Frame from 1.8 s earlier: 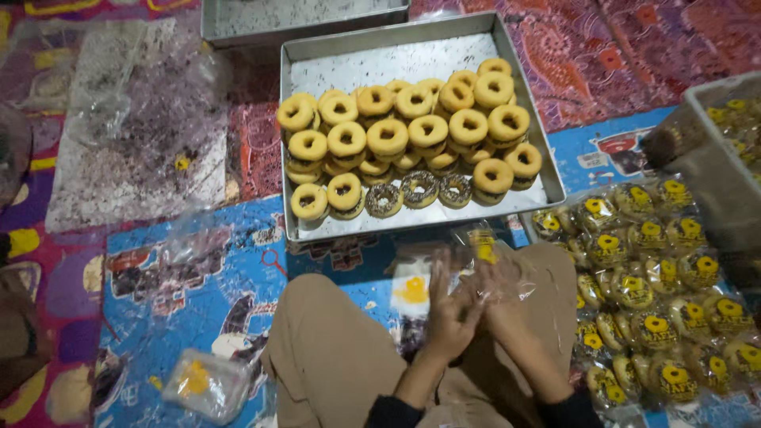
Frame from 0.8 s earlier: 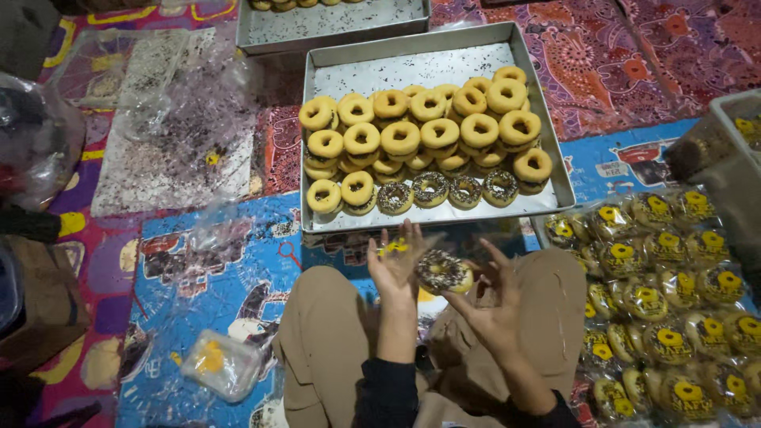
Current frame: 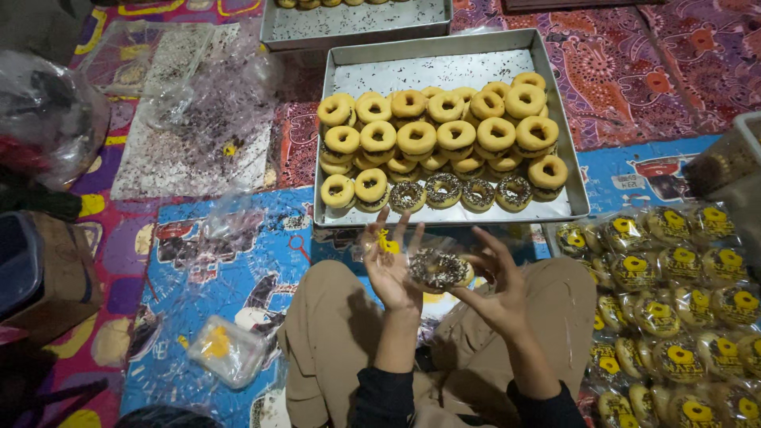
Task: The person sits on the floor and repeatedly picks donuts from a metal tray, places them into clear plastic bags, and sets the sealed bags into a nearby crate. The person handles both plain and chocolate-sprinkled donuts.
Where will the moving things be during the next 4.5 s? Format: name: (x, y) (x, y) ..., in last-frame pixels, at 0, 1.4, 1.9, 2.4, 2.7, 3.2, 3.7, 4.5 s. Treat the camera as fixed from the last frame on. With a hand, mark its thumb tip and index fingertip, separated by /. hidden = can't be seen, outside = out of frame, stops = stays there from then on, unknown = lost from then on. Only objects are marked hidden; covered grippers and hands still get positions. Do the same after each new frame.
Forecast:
chocolate-sprinkled donut: (441, 269) (440, 264) (355, 308) (354, 301) (373, 254) stops
clear bag with yellow logo: (394, 246) (438, 268) (356, 313) (353, 305) (373, 255) stops
clear bag with yellow logo: hidden hidden hidden hidden hidden (464, 291) (418, 377) (445, 378)
left hand: (375, 243)/(377, 225) (451, 300)/(443, 287) (334, 268)/(336, 265) (333, 299)/(332, 309) (376, 257)/(358, 256) (457, 279)/(456, 264) (400, 353)/(419, 347) (427, 374)/(421, 364)
right hand: (449, 288)/(478, 231) (459, 305)/(453, 286) (455, 308)/(436, 276) (399, 293)/(398, 310) (471, 224)/(479, 208) (470, 279)/(455, 273) (422, 382)/(406, 368) (443, 403)/(450, 361)

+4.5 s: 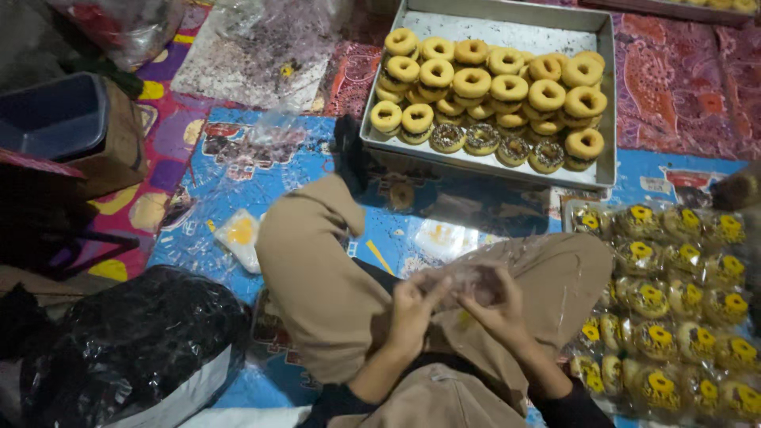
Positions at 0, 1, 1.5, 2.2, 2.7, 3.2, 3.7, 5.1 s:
chocolate-sprinkled donut: (417, 118) (417, 118) (417, 118) (428, 189) (439, 177) (453, 161) (381, 200) (412, 188)
clear bag with yellow logo: (461, 285) (419, 194) (376, 192) (407, 180) (410, 179) (456, 138) (384, 189) (412, 188)
left hand: (444, 283)/(438, 278) (399, 200)/(398, 192) (354, 190)/(364, 185) (387, 177)/(397, 168) (396, 171)/(415, 160) (438, 168)/(440, 151) (369, 180)/(365, 186) (314, 164)/(323, 163)
right hand: (458, 298)/(474, 265) (410, 225)/(406, 192) (404, 125)/(425, 93) (416, 194)/(456, 144) (430, 196)/(424, 158) (448, 195)/(447, 184) (392, 198)/(396, 192) (388, 124)/(377, 105)

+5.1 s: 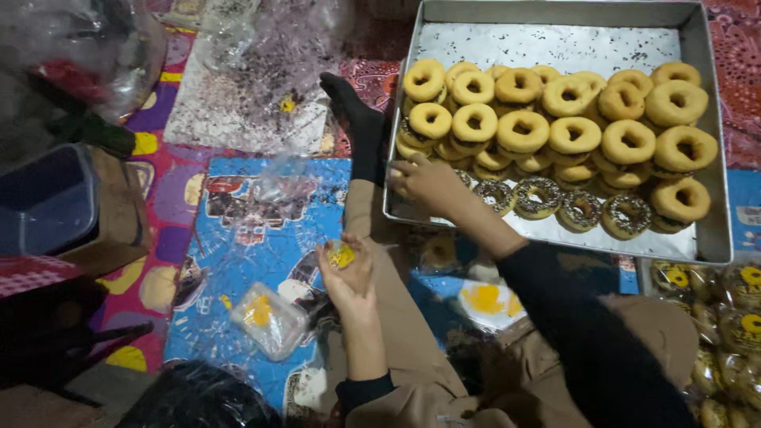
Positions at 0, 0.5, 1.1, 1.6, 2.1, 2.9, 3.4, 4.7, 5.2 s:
chocolate-sprinkled donut: (439, 252) (439, 252) (439, 252) (439, 252) (439, 252) (439, 252) (446, 282) hidden hidden
chocolate-sprinkled donut: (407, 177) (404, 178) (463, 273) (514, 314) (438, 324) (571, 352) outside hidden hidden
clear bag with yellow logo: (439, 252) (439, 252) (439, 252) (439, 252) (439, 252) (439, 252) (446, 282) hidden hidden
clear bag with yellow logo: (344, 257) (373, 253) (440, 255) (522, 320) (443, 329) (576, 352) outside hidden hidden
left hand: (320, 250)/(332, 245) (346, 250)/(364, 238) (456, 271)/(428, 240) (508, 331)/(507, 322) (425, 281)/(427, 274) (466, 297)/(452, 281) (460, 294)/(443, 283) (459, 297)/(450, 284) (479, 295)/(457, 280)
right hand: (403, 200)/(388, 179) (418, 193)/(394, 158) (482, 313)/(522, 264) (557, 329)/(543, 312) (533, 311)/(537, 283) (557, 360)/(553, 345) outside (606, 317)/(617, 313) (486, 294)/(489, 288)

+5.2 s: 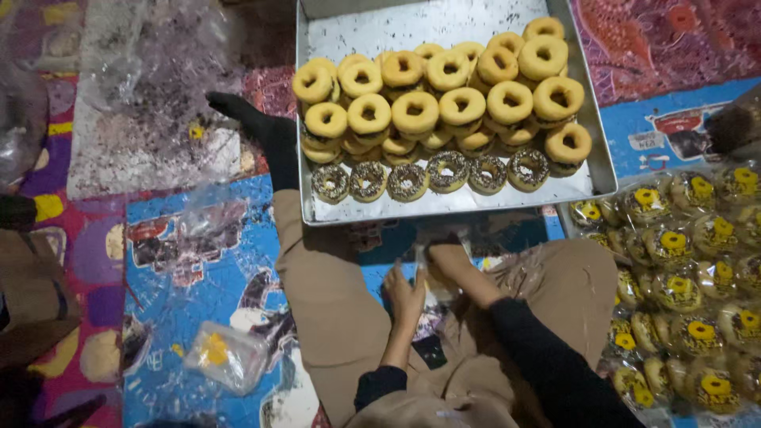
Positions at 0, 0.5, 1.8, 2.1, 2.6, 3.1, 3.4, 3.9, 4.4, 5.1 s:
chocolate-sprinkled donut: (407, 182) (407, 182) (412, 324) (432, 298) (372, 343) (400, 306) (335, 314) (346, 310) (389, 252) (390, 254)
clear bag with yellow logo: (435, 273) (384, 274) (416, 339) (440, 325) (374, 352) (394, 318) (331, 319) (345, 311) (389, 252) (390, 254)
left hand: (423, 271)/(402, 261) (350, 256)/(372, 248) (375, 275)/(381, 258) (432, 325)/(421, 319) (366, 324)/(365, 314) (395, 320)/(389, 313) (329, 308)/(326, 304) (325, 308)/(317, 320) (390, 255)/(376, 252) (412, 306)/(390, 276)
right hand: (432, 268)/(433, 261) (415, 298)/(400, 269) (426, 313)/(400, 273) (443, 325)/(435, 309) (476, 271)/(480, 258) (414, 326)/(405, 313) (473, 288)/(468, 263) (368, 298)/(371, 304) (432, 257)/(429, 248) (446, 285)/(442, 250)

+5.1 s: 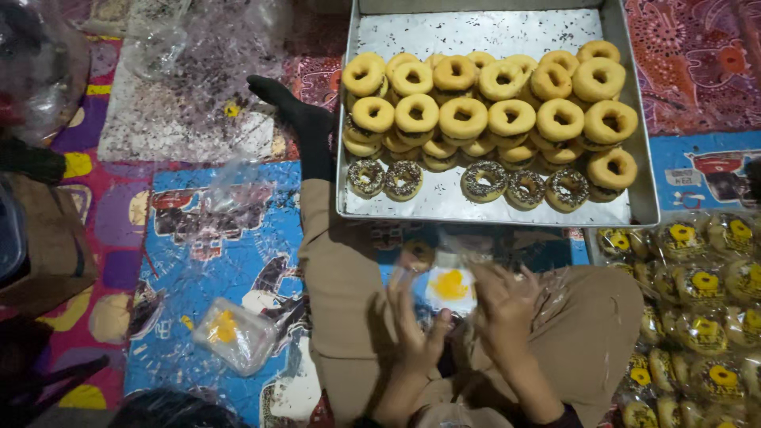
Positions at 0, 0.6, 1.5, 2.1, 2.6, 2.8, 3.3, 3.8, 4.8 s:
chocolate-sprinkled donut: (402, 180) (404, 183) (440, 352) (460, 311) (365, 275) (363, 311) (412, 254) stops
chocolate-sprinkled donut: (366, 177) (366, 177) (366, 177) (366, 177) (366, 177) (366, 177) (366, 177) (366, 177) (378, 258)
clear bag with yellow logo: (447, 289) (320, 234) (450, 374) (479, 335) (367, 276) (364, 310) (412, 254) stops
clear bag with yellow logo: hidden hidden hidden hidden hidden hidden (442, 291) (476, 306) (312, 238)
left hand: (437, 304)/(418, 272) (304, 237)/(318, 223) (382, 272)/(386, 252) (430, 329)/(433, 317) (348, 275)/(341, 279) (349, 313)/(340, 315) (398, 264)/(387, 258) (479, 276)/(476, 273) (277, 240)/(298, 219)
right hand: (468, 291)/(469, 255) (405, 211)/(421, 154) (441, 321)/(413, 277) (464, 309)/(464, 298) (379, 274)/(381, 276) (386, 304)/(388, 316) (445, 269)/(446, 255) (487, 303)/(479, 292) (392, 269)/(432, 193)

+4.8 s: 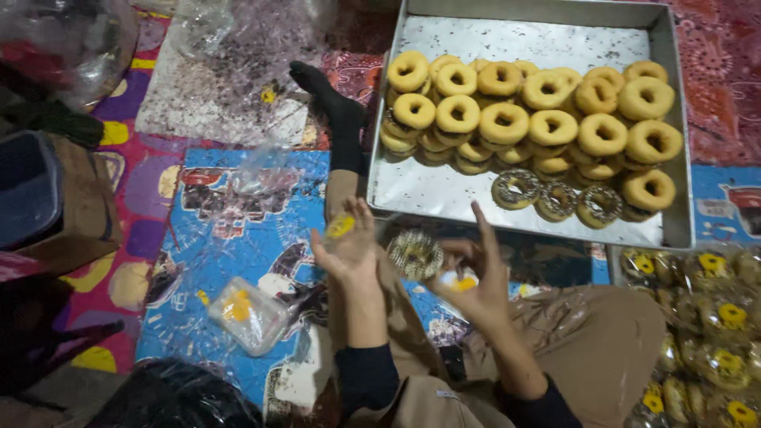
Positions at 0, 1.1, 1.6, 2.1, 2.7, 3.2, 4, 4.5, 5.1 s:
chocolate-sprinkled donut: (415, 254) (493, 344) (458, 295) (464, 299) (461, 301) (418, 312) (354, 289) (369, 366) (375, 316)
clear bag with yellow logo: (346, 231) (491, 356) (459, 303) (461, 302) (459, 303) (417, 315) (354, 289) (369, 366) (374, 316)
left hand: (312, 229)/(334, 211) (449, 295)/(455, 285) (452, 333)/(462, 308) (456, 339)/(459, 317) (459, 337)/(465, 309) (395, 261)/(390, 254) (330, 283)/(326, 284) (331, 324)/(322, 330) (385, 298)/(372, 292)
right hand: (427, 267)/(474, 196) (478, 313)/(459, 253) (479, 320)/(481, 307) (470, 332)/(473, 317) (486, 353)/(482, 323) (470, 305)/(466, 267) (382, 273)/(379, 280) (379, 325)/(382, 324) (426, 345)/(427, 326)

